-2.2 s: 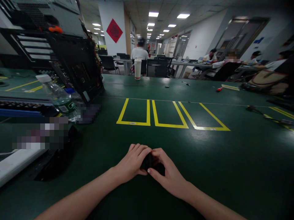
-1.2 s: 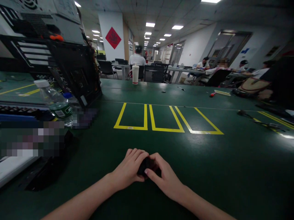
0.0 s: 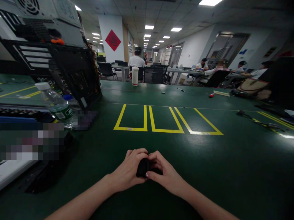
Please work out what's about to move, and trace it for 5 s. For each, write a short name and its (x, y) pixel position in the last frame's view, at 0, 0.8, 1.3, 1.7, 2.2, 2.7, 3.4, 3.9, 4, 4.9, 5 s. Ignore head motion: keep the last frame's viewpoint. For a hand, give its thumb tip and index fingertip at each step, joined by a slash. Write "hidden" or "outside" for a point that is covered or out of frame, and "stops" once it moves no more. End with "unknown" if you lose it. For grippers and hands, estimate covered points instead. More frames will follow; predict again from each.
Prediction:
right hand: (148, 174)/(147, 163) (148, 168)/(147, 160) (148, 168)/(147, 160) (148, 171)/(146, 160) (148, 172)/(147, 160) (149, 173)/(147, 160) (149, 172)/(148, 160) (149, 175)/(147, 159) (148, 175)/(147, 160) (148, 170)/(146, 159) (149, 173)/(147, 161)

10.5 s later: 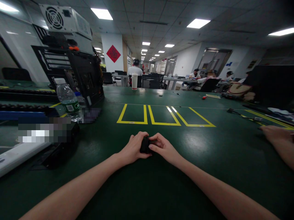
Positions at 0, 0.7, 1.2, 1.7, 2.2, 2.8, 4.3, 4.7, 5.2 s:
black lens ring: (149, 144) (149, 143) (149, 143) (149, 143) (149, 145) (156, 141) (149, 145) stops
right hand: (151, 147)/(150, 141) (150, 147)/(149, 140) (150, 146)/(148, 140) (150, 146)/(149, 141) (151, 152)/(150, 142) (155, 147)/(155, 137) (149, 150)/(150, 144) (150, 145)/(149, 142) (150, 144)/(149, 142)

